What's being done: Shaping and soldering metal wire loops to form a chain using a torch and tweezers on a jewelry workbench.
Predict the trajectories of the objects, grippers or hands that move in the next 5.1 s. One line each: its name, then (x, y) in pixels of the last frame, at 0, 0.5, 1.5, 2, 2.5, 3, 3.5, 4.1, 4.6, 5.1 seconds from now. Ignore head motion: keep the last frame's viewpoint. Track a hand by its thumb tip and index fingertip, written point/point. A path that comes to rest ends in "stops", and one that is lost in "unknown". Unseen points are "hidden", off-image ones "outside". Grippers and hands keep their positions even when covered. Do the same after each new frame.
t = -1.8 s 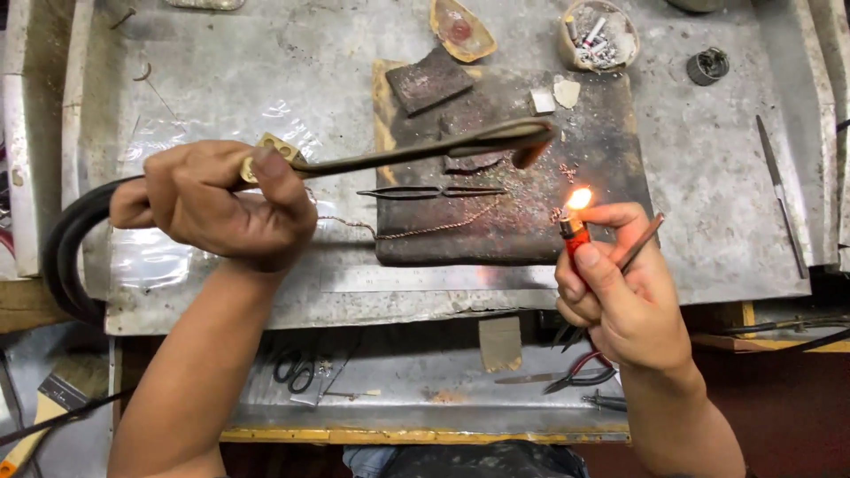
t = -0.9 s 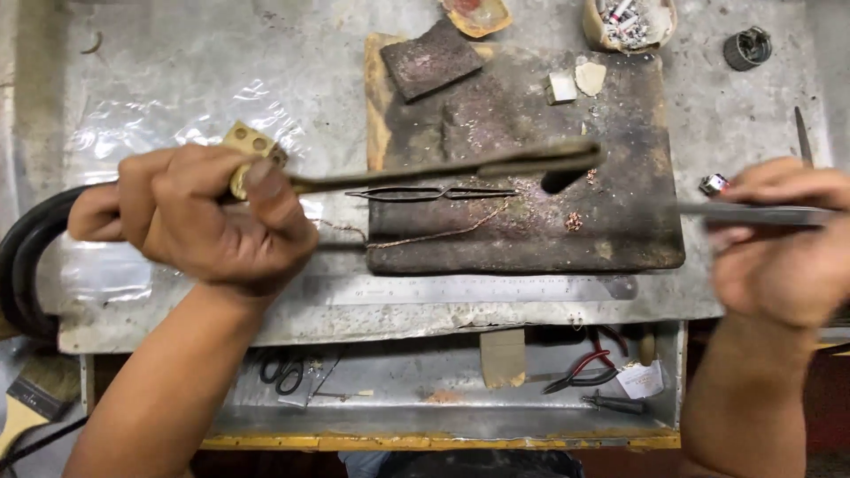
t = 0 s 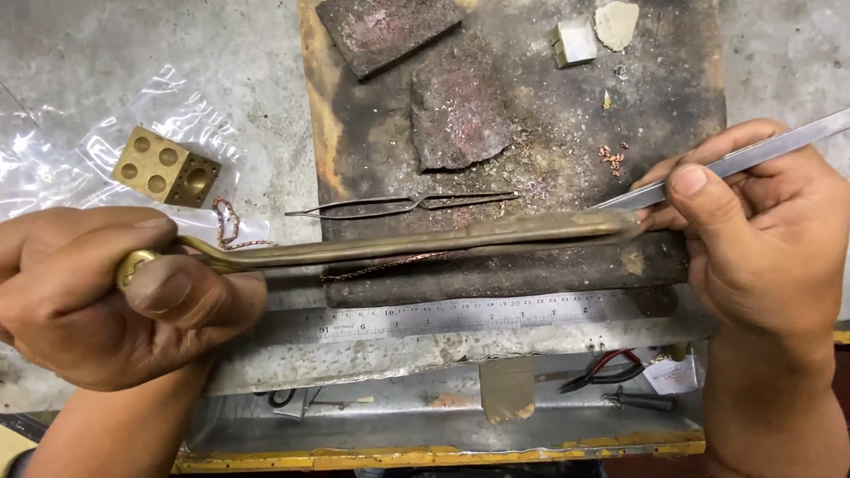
brass gas torch with black hose: (372, 247) (369, 246) (376, 251) (374, 251) (362, 230) (348, 205) (354, 243) (359, 244) stops
long steel tweezers: (730, 165) (730, 162) (724, 163) (723, 165) (729, 168) (708, 178) (684, 184) stops
left hand: (189, 242)/(159, 222) (178, 244)/(158, 219) (202, 249)/(172, 224) (192, 241)/(168, 221) (187, 229)/(153, 222) (113, 221)/(111, 185) (151, 231)/(109, 222) (170, 242)/(127, 222) (171, 235)/(137, 224) (147, 245)/(116, 218)
right hand: (679, 167)/(686, 168) (676, 170)/(683, 169) (674, 167)/(679, 167) (672, 169)/(678, 169) (689, 164)/(692, 167) (708, 172)/(723, 162) (705, 175)/(723, 169) (702, 179)/(709, 174) (714, 175)/(704, 174) (709, 171)/(701, 178)

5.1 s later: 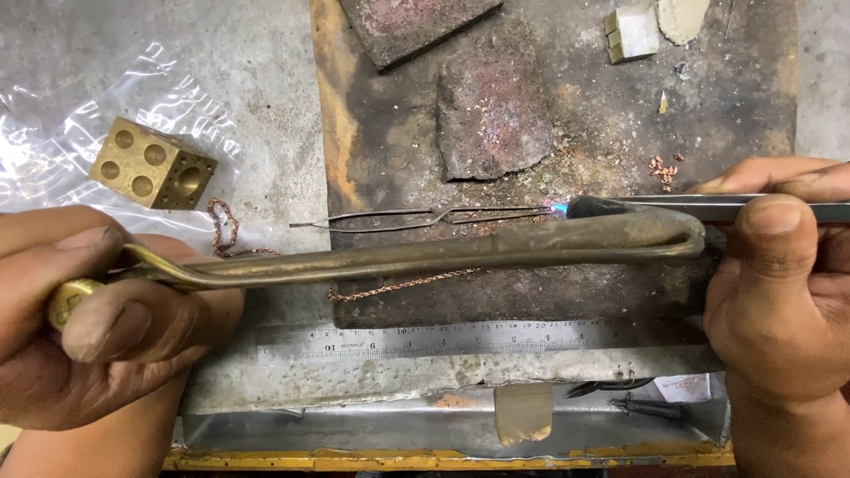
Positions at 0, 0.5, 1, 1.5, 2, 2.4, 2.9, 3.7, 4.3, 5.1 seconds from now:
brass gas torch with black hose: (372, 263) (370, 264) (370, 263) (374, 279) (375, 299) (375, 303) (375, 297) (374, 288) (350, 214) (372, 267)
left hand: (119, 277)/(84, 239) (107, 299)/(91, 242) (113, 303)/(95, 243) (166, 301)/(107, 250) (187, 269)/(88, 283) (194, 250)/(85, 284) (205, 237)/(81, 270) (195, 233)/(80, 263) (43, 274)/(83, 245) (204, 276)/(90, 240)
right hand: (782, 200)/(762, 202) (778, 203)/(783, 193) (772, 205)/(793, 186) (771, 209)/(792, 188) (772, 204)/(783, 194) (776, 208)/(786, 188) (775, 203)/(780, 183) (773, 200)/(770, 187) (773, 200)/(764, 195) (776, 199)/(777, 187)

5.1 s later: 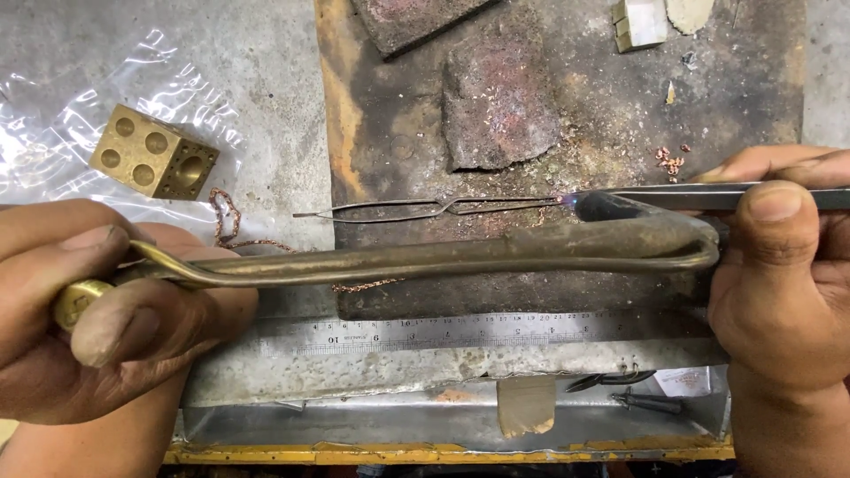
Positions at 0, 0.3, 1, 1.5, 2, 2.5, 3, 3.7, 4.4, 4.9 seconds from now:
brass gas torch with black hose: (377, 262) (376, 260) (378, 260) (377, 260) (374, 253) (378, 273) (378, 275) (376, 269) (355, 213) (181, 89)
long steel tweezers: (737, 197) (733, 196) (734, 197) (733, 197) (732, 196) (735, 196) (734, 195) (732, 194) (732, 193) (785, 143)
left hand: (207, 269)/(92, 232) (157, 254)/(94, 231) (163, 273)/(107, 231) (163, 274)/(109, 230) (130, 288)/(102, 232) (194, 301)/(114, 239) (199, 305)/(116, 241) (167, 297)/(110, 235) (62, 259)/(56, 201) outside
right hand: (785, 192)/(785, 181) (781, 191)/(782, 181) (779, 195)/(787, 179) (777, 193)/(782, 181) (779, 195)/(784, 183) (777, 191)/(778, 183) (779, 193)/(788, 177) (775, 190)/(785, 174) (775, 189)/(794, 171) (832, 133)/(849, 110)

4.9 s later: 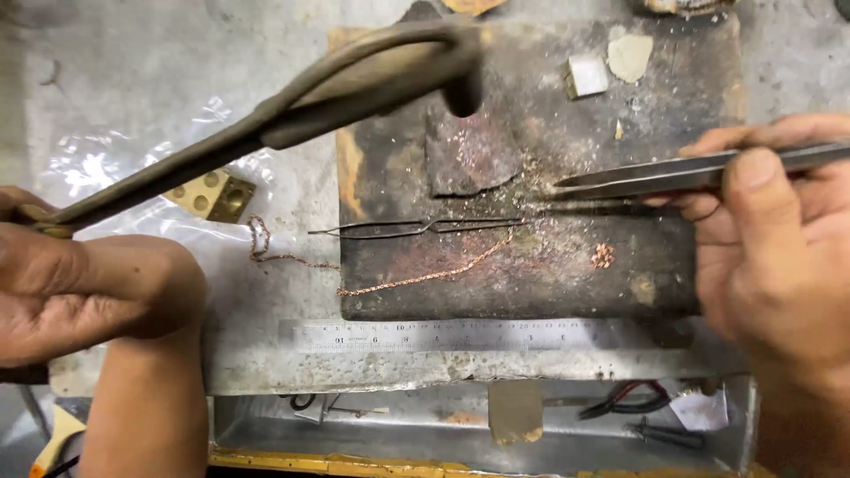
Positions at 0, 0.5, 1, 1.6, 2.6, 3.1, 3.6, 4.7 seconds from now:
brass gas torch with black hose: (232, 142) (76, 129) (325, 273) (345, 282) (346, 276) (347, 274) (343, 273) (349, 268)
long steel tweezers: (717, 170) (731, 131) (702, 127) (680, 129) stops
left hand: outside/(62, 273) outside (104, 315)/(118, 257) (149, 329)/(142, 264) (161, 322)/(155, 259) (167, 322)/(159, 248) (159, 303)/(152, 249) (170, 313)/(165, 247)
right hand: (751, 161)/(766, 142) (714, 155)/(741, 109) (673, 138)/(678, 123) (641, 142)/(642, 138) stops

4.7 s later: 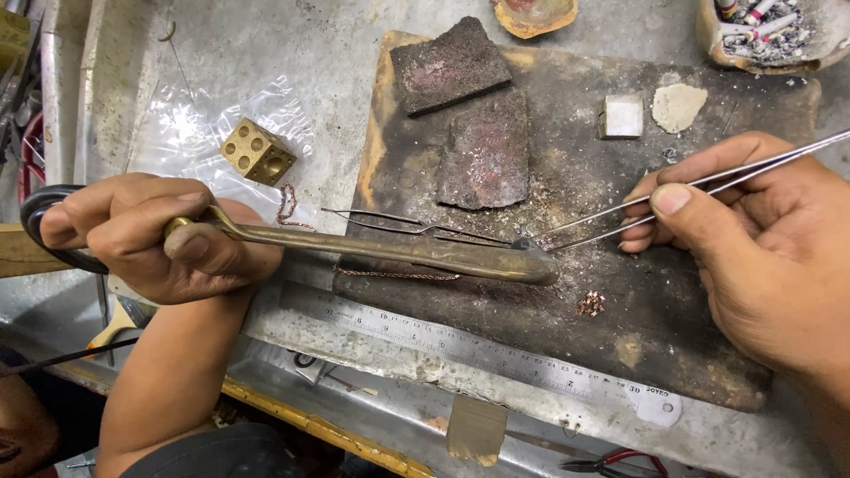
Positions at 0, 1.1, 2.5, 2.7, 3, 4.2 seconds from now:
brass gas torch with black hose: (345, 244) (348, 245) (48, 60) (22, 36) (65, 62) (128, 77)
long steel tweezers: (704, 185) (704, 185) (715, 184) (723, 170) (724, 157) (722, 244)
thin copper chain: (361, 274) (361, 274) (361, 274) (361, 274) (361, 274) (381, 279)
left hand: (180, 239)/(198, 187) (183, 240)/(196, 189) outside outside (85, 86)/(72, 123) (379, 219)/(368, 220)
right hand: (663, 192)/(668, 189) (662, 191)/(666, 190) (693, 174)/(696, 180) (711, 161)/(718, 157) (727, 145)/(743, 137) (653, 227)/(683, 233)

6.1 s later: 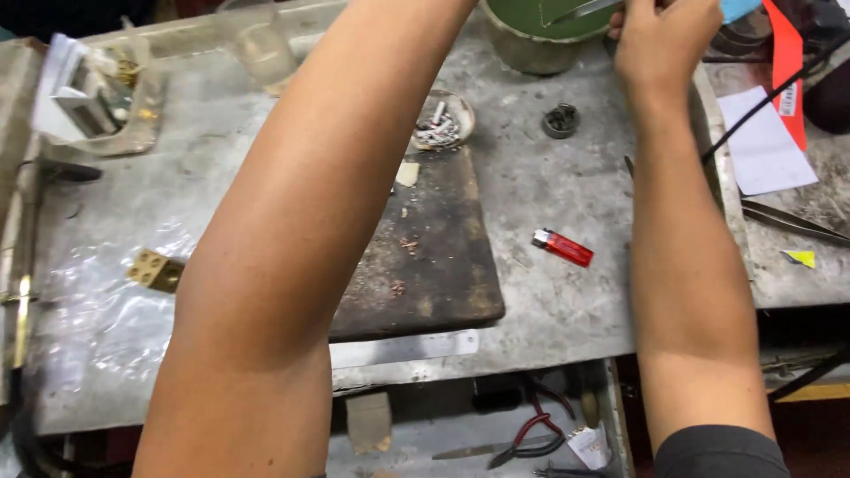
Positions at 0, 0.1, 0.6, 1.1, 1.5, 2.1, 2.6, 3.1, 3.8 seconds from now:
long steel tweezers: (591, 8) (597, 13) (616, 11) (596, 195) (618, 299) (546, 356) stops
thin copper chain: (542, 13) (534, 38) (501, 136) (466, 241) (435, 331) (413, 341) (285, 348) (180, 354) hidden
right hand: outside/(627, 11) outside/(619, 24) outside/(619, 10) (569, 151)/(579, 170) (611, 259)/(607, 252) (469, 306)/(450, 279) (447, 298)/(434, 299) (243, 422)/(258, 418) outside

